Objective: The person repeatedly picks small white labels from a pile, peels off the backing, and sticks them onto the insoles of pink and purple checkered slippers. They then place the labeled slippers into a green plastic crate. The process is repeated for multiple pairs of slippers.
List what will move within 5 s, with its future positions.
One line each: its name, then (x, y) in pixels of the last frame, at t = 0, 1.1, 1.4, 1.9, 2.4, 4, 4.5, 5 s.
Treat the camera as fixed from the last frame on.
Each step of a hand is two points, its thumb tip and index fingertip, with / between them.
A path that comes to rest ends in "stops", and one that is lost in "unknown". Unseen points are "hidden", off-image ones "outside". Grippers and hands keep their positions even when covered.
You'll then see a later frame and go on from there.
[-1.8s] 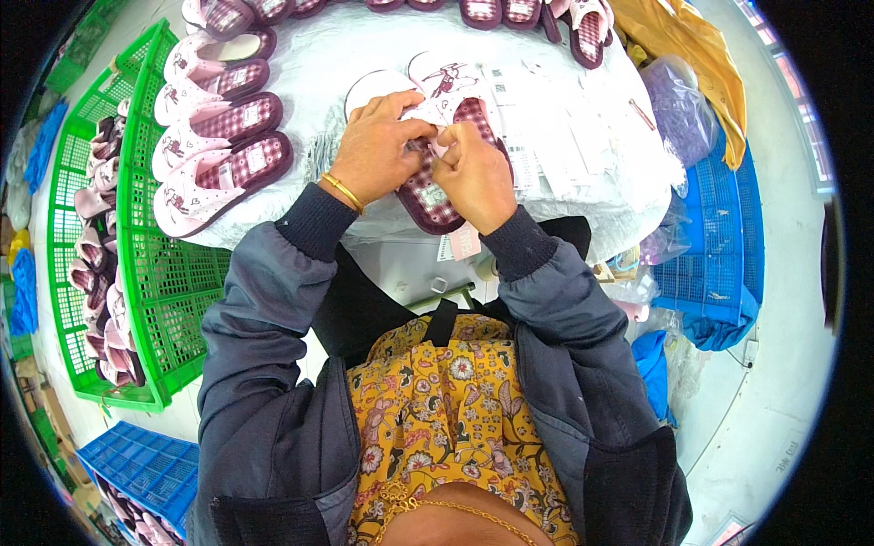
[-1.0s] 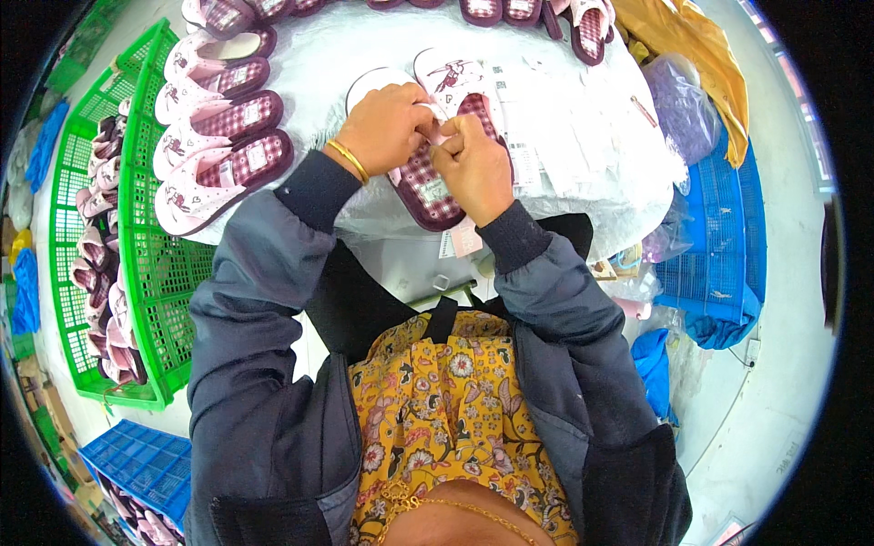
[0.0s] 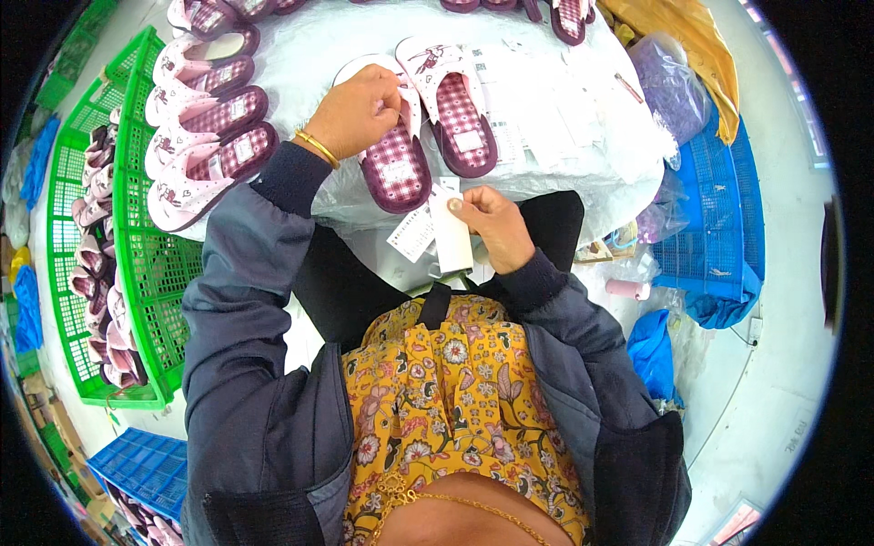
pink slipper with checkered insole: (391, 143) (391, 143) (391, 143) (391, 143) (391, 143) (391, 143) (391, 143) (421, 45)
pink slipper with checkered insole: (451, 105) (451, 105) (451, 105) (451, 105) (451, 105) (451, 105) (451, 71) (451, 12)
bunch of pink and white hang tags: (444, 229) (450, 176) (452, 181) (448, 172) (447, 179) (441, 183) (444, 175) (516, 134)
left hand: (392, 111)/(389, 106) (407, 124)/(412, 121) (404, 129)/(410, 123) (410, 136)/(417, 128) (415, 141)/(420, 134) (409, 136)/(414, 129) (358, 123)/(353, 115) (321, 142)/(315, 136)
right hand: (451, 202)/(454, 204) (444, 147)/(437, 135) (440, 153)/(435, 142) (436, 142)/(443, 135) (429, 147)/(435, 140) (426, 144)/(434, 138) (415, 133)/(432, 82) (465, 8)/outside

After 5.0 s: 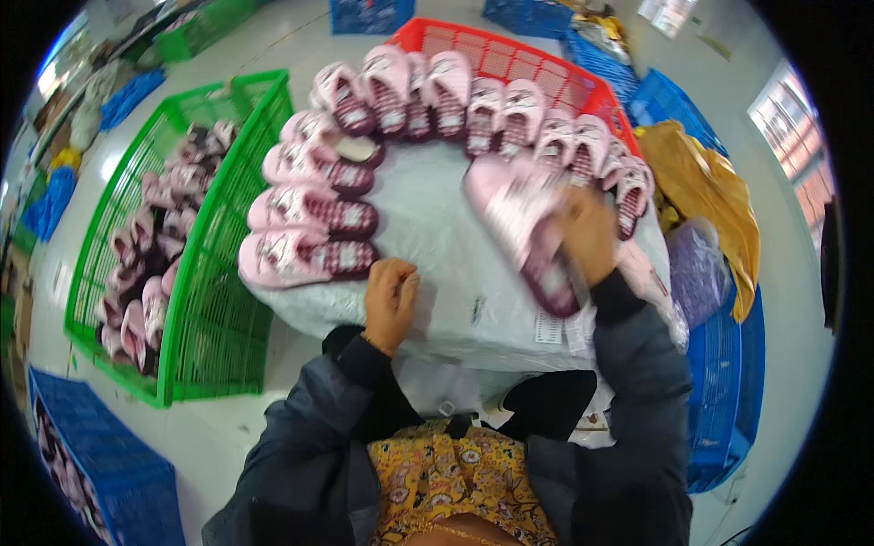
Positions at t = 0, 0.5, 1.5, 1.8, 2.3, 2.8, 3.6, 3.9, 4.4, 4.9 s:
pink slipper with checkered insole: (519, 232) (457, 46) hidden hidden hidden hidden hidden hidden hidden hidden
pink slipper with checkered insole: (549, 212) (483, 63) hidden hidden hidden hidden hidden hidden hidden hidden
pink slipper with checkered insole: (311, 213) (316, 211) (493, 269) stops
pale pink hang tag: hidden hidden hidden hidden hidden (620, 259) (604, 319) (636, 300) (638, 340) (637, 341)
left hand: (415, 277)/(412, 271) (426, 289)/(426, 282) (404, 256)/(403, 253) (378, 268)/(376, 261) (404, 282)/(404, 272) (539, 306)/(544, 295) (587, 298)/(582, 307) (635, 284)/(627, 288) (643, 324)/(638, 330) (640, 324)/(637, 327)
right hand: (558, 207)/(559, 195) (352, 212)/(349, 190) (511, 291)/(520, 281) (620, 272)/(629, 263) (619, 263)/(622, 253) (624, 256)/(625, 260) (605, 360)/(621, 349) (610, 372)/(618, 363) (615, 370)/(620, 363) (603, 419)/(613, 406)

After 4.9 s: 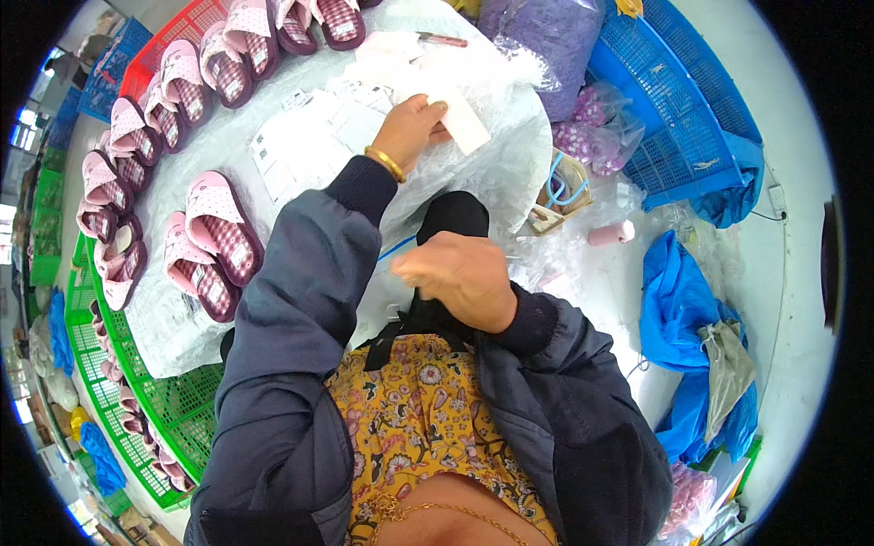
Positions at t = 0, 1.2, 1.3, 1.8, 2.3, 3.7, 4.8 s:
pale pink hang tag: (462, 123) (425, 209) (420, 214) (386, 255) hidden hidden hidden
thin tag fastener string: hidden (443, 265) (442, 271) (407, 284) (384, 267) hidden (350, 302)
small white printed label: hidden hidden hidden (298, 218) (303, 218) (312, 312) (308, 294)
left hand: (443, 105)/(449, 109) (415, 216)/(417, 207) (406, 218)/(418, 208) (370, 235)/(371, 237) (317, 241)/(300, 218) (303, 285)/(306, 274) (301, 276)/(303, 271)
right hand: (408, 285)/(395, 266) (428, 204)/(433, 194) (425, 210)/(432, 199) (408, 250)/(415, 224) (379, 255)/(375, 239) (315, 269)/(313, 258) (326, 273)/(323, 255)

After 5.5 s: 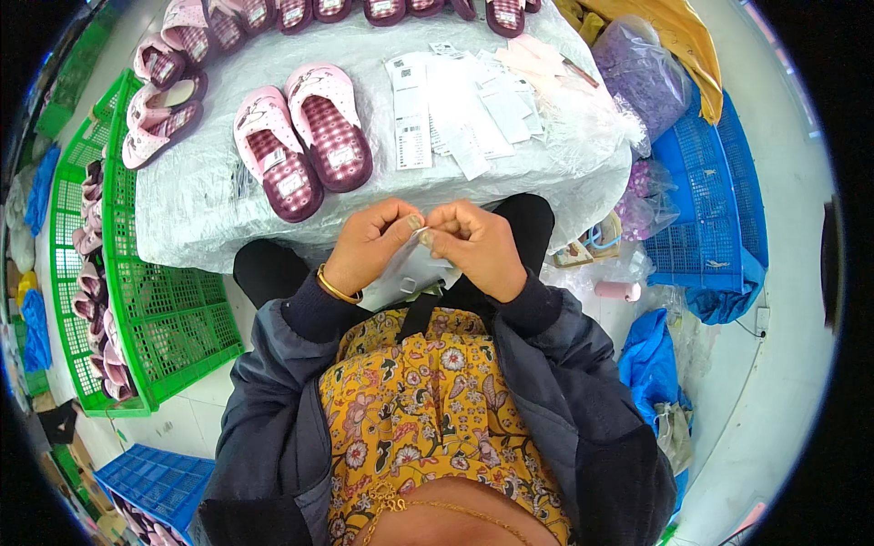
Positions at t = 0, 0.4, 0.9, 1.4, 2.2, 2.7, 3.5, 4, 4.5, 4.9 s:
thin tag fastener string: hidden hidden hidden hidden hidden hidden hidden hidden (513, 205) (482, 208)
small white printed label: (419, 239) hidden hidden hidden hidden hidden hidden hidden hidden (476, 230)
white tag with QR code: hidden hidden (440, 211) (445, 221) (452, 216) (435, 224) (455, 222) (459, 225) (460, 213) (441, 195)
small white barcode label: (412, 143) (412, 143) (437, 132) (466, 148) (457, 190) (458, 195) (492, 205) (491, 202) hidden hidden
tiny white QR label: hidden hidden hidden hidden hidden (459, 42) (438, 58) (436, 57) (475, 81) (495, 143)
left hand: (414, 222)/(415, 224) (430, 217)/(426, 216) (442, 142)/(434, 118) (441, 142)/(432, 139) (447, 196)/(446, 185) (446, 191)/(443, 190) (427, 57)/(397, 54) (423, 55)/(410, 51) (440, 82)/(443, 72) (450, 145)/(462, 133)
right hand: (425, 234)/(429, 229) (447, 232)/(451, 217) (475, 214)/(471, 204) (483, 191)/(490, 172) (468, 189)/(474, 173) (468, 215)/(474, 194) (497, 200)/(495, 197) (498, 205)/(498, 200) (498, 168)/(506, 146) (475, 159)/(485, 135)

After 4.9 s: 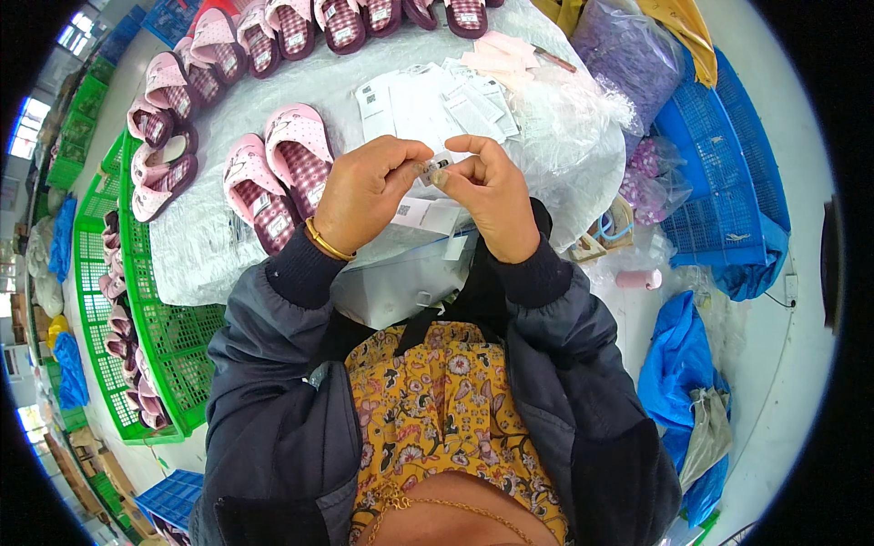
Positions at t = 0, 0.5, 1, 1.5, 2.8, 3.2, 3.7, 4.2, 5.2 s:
pink slipper with checkered insole: (259, 194) (259, 194) (259, 194) (258, 203) (288, 198) (287, 198) (285, 198) (256, 207) (279, 205)
pink slipper with checkered insole: (300, 158) (300, 158) (300, 158) (304, 164) (322, 150) (321, 151) (318, 152) (294, 160) (303, 150)
pale pink hang tag: hidden hidden (414, 286) (367, 309) (314, 279) (314, 279) (314, 279) hidden hidden
small white printed label: (455, 247) (438, 251) hidden hidden (323, 282) (323, 282) (323, 282) hidden hidden
white tag with QR code: (423, 214) (428, 218) (406, 253) (376, 284) (347, 254) (347, 254) (347, 254) hidden hidden
tiny white QR label: (437, 165) (415, 186) (337, 251) (285, 285) hidden hidden hidden hidden hidden
left hand: (411, 168)/(421, 154) (411, 190)/(416, 180) (369, 217)/(366, 214) (284, 182)/(286, 167) (294, 169)/(306, 158) (298, 168)/(306, 158) (301, 163)/(304, 149) (259, 171)/(258, 159) (282, 193)/(291, 172)
right hand: (438, 178)/(449, 151) (426, 194)/(433, 176) (407, 250)/(408, 225) (327, 251)/(330, 248) (319, 183)/(325, 168) (315, 176)/(327, 162) (308, 179)/(321, 161) (290, 171)/(289, 168) (302, 185)/(300, 172)

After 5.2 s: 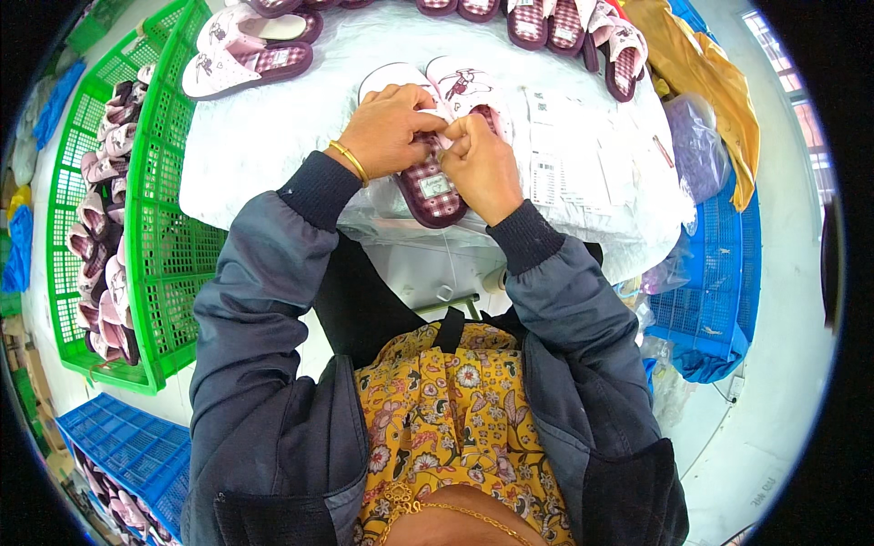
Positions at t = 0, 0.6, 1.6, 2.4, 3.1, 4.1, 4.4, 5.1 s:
pink slipper with checkered insole: (417, 157) (417, 155) (414, 152) (411, 144) (405, 135) stops
pale pink hang tag: hidden hidden hidden (459, 224) (468, 174) (473, 176) (469, 179) (468, 184)
white tag with QR code: hidden hidden hidden (500, 243) (518, 200) hidden hidden hidden
left hand: (420, 145)/(441, 129) (421, 143)/(436, 128) (417, 119)/(423, 114) (415, 119)/(417, 111) (454, 97)/(451, 101) (469, 143)/(480, 140) (483, 145)/(484, 137) (481, 149)/(482, 142)
right hand: (452, 150)/(456, 136) (447, 151)/(450, 135) (451, 216)/(465, 189) (489, 198)/(490, 186) (503, 171)/(501, 154) (516, 155)/(517, 145) (504, 149)/(516, 136) (497, 153)/(509, 142)

